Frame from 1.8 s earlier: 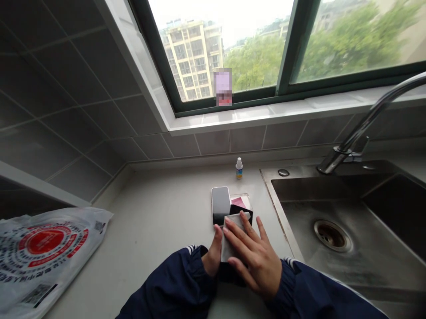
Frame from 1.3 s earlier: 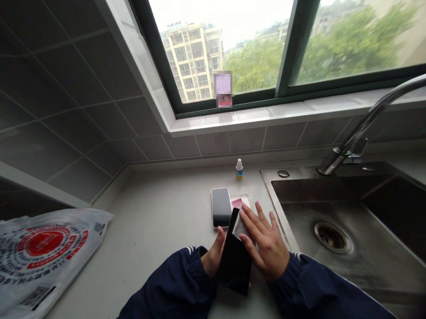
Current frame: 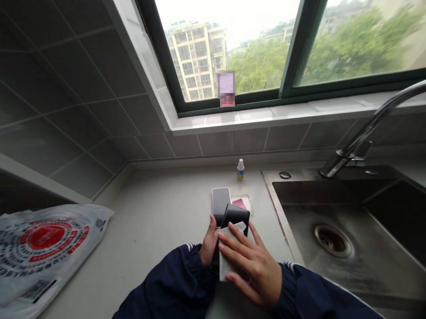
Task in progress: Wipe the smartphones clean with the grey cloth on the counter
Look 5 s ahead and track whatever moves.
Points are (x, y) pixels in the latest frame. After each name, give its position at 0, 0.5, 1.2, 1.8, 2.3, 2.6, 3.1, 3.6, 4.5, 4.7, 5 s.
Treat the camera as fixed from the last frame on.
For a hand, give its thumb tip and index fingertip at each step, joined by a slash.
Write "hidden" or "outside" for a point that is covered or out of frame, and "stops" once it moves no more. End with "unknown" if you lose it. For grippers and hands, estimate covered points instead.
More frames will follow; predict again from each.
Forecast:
white-backed smartphone: (231, 237) (230, 238) (230, 240) (230, 243) (231, 244) (232, 245) (230, 245) (228, 240) (232, 245) (232, 248) (228, 239)
grey cleaning cloth: (231, 250) (232, 253) (234, 236) (240, 227) (243, 228) (250, 228) (246, 230) (239, 244) (244, 230) (247, 224) (239, 239)
left hand: (214, 215)/(244, 223) (214, 213)/(243, 218) (215, 214)/(244, 216) (221, 215)/(244, 212) (217, 217)/(247, 223) (221, 218)/(250, 228) (223, 221)/(247, 237) (222, 219)/(249, 231) (224, 221)/(247, 248) (225, 222)/(248, 249) (220, 217)/(247, 228)
right hand: (230, 272)/(219, 247) (234, 264)/(220, 249) (237, 249)/(230, 225) (243, 238)/(241, 213) (250, 231)/(245, 211) (255, 222)/(252, 210) (249, 224)/(244, 221) (242, 238)/(239, 239) (249, 222)/(241, 229) (252, 218)/(243, 226) (243, 232)/(237, 231)

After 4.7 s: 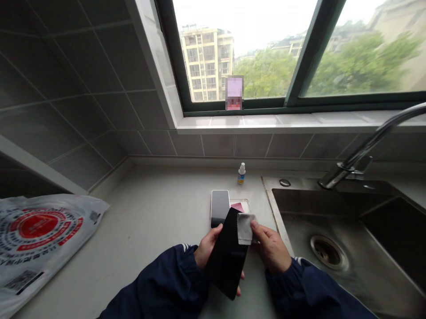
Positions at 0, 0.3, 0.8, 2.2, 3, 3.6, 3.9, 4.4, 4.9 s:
white-backed smartphone: (230, 252) (226, 242) (225, 238) (230, 224) (229, 228) (226, 227) (229, 229) (236, 242) (236, 242)
grey cleaning cloth: (246, 229) (237, 243) (252, 227) (251, 230) (245, 224) (224, 246) (237, 227) (250, 214) (230, 230)
left hand: (223, 225)/(246, 254) (219, 220)/(245, 232) (217, 217)/(242, 236) (228, 234)/(226, 210) (212, 215)/(237, 214) (207, 212)/(232, 209) (209, 216)/(231, 210) (221, 227)/(243, 221) (219, 225)/(241, 227)
right hand: (251, 223)/(241, 230) (241, 236)/(235, 235) (255, 222)/(253, 220) (248, 229)/(245, 229) (249, 237)/(242, 230) (224, 279)/(211, 255) (235, 251)/(230, 226) (246, 236)/(249, 209) (232, 259)/(222, 234)

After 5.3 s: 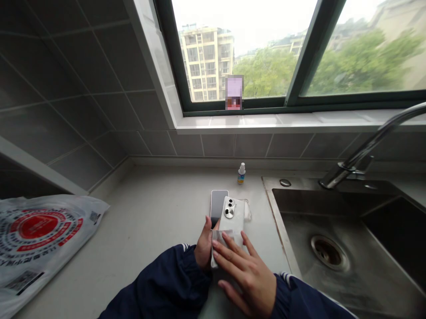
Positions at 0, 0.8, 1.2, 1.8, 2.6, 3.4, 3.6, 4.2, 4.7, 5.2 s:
white-backed smartphone: (230, 231) (227, 226) (232, 229) (231, 231) (234, 239) (237, 245) (238, 243) (235, 241) stops
grey cleaning cloth: (224, 247) (229, 243) (228, 241) (225, 249) (251, 214) (251, 212) (239, 222) (234, 228) (253, 216) (238, 227)
left hand: (209, 215)/(235, 213) (206, 214)/(235, 213) (209, 218)/(245, 228) (209, 218)/(242, 221) (226, 236)/(246, 229) (229, 242)/(248, 232) (224, 233)/(244, 229) unknown
right hand: (227, 277)/(212, 253) (233, 268)/(218, 252) (229, 271)/(217, 244) (228, 278)/(216, 255) (245, 237)/(245, 213) (246, 240)/(244, 214) (238, 250)/(232, 225) (235, 253)/(227, 229) (247, 234)/(245, 212) (237, 248)/(230, 225)

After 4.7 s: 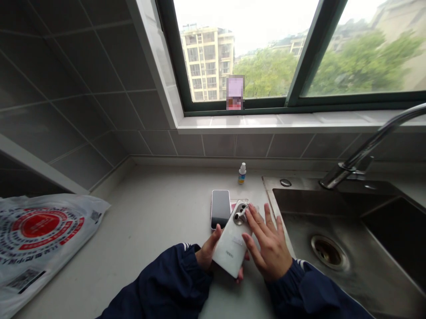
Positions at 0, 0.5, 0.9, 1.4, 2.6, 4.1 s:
white-backed smartphone: (234, 238) (234, 239) (234, 239) (233, 238) (230, 233) (226, 225)
grey cleaning cloth: (254, 215) (239, 226) (256, 214) (253, 214) (248, 213) (236, 230)
right hand: (248, 234)/(247, 211) (238, 248)/(232, 224) (250, 231)/(250, 208) (245, 236)/(246, 212) (245, 239)/(243, 214) (240, 252)/(231, 233)

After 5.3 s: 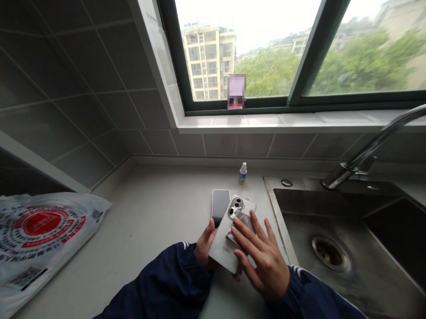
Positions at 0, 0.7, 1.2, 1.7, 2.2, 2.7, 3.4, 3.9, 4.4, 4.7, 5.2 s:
white-backed smartphone: (232, 234) (237, 245) (225, 222) (226, 222) (239, 234) (241, 225) (245, 218) stops
pink-edged smartphone: (220, 207) (220, 207) (220, 207) (220, 207) (220, 207) (220, 207) (219, 211) (220, 211) (216, 209) (216, 208) (220, 223)
grey cleaning cloth: (240, 228) (240, 225) (230, 244) (252, 249) (255, 251) (259, 239) (264, 225) hidden hidden hidden hidden
left hand: (213, 217)/(243, 222) (221, 225)/(252, 239) (213, 214)/(238, 216) (216, 220)/(237, 222) (239, 245)/(228, 207) (231, 228)/(220, 204) (219, 217)/(213, 203) (221, 216)/(209, 200) (216, 215)/(206, 202) (216, 220)/(214, 204) (215, 235)/(227, 214)
right hand: (241, 250)/(233, 229) (240, 251)/(233, 227) (230, 265)/(223, 252) (255, 247)/(252, 242) (244, 234)/(238, 225) (248, 228)/(243, 222) (252, 220)/(255, 208) (251, 224)/(249, 213) (252, 224)/(249, 213) (253, 224)/(249, 214) (255, 221)/(251, 215)

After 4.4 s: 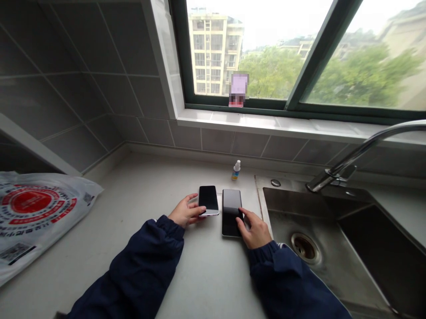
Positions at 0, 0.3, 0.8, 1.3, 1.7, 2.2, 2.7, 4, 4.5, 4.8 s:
pink-edged smartphone: (208, 200) (208, 199) (211, 212) (212, 215) (211, 215) (210, 211) (207, 204) stops
grey cleaning cloth: hidden hidden hidden (249, 219) (247, 216) (233, 222) (235, 222) (237, 211) stops
left hand: (207, 207)/(199, 194) (206, 211)/(206, 197) (205, 225)/(218, 206) (204, 207)/(226, 219) (205, 208)/(226, 220) (204, 208)/(224, 216) (201, 204)/(219, 211) (197, 199)/(215, 201) (193, 196)/(212, 197) (194, 196)/(213, 198)
right hand: (240, 218)/(238, 208) (241, 217)/(238, 208) (243, 215)/(240, 209) (249, 213)/(247, 204) (249, 211)/(246, 203) (243, 213)/(241, 215) (243, 214)/(242, 212) (253, 196)/(253, 193) unknown

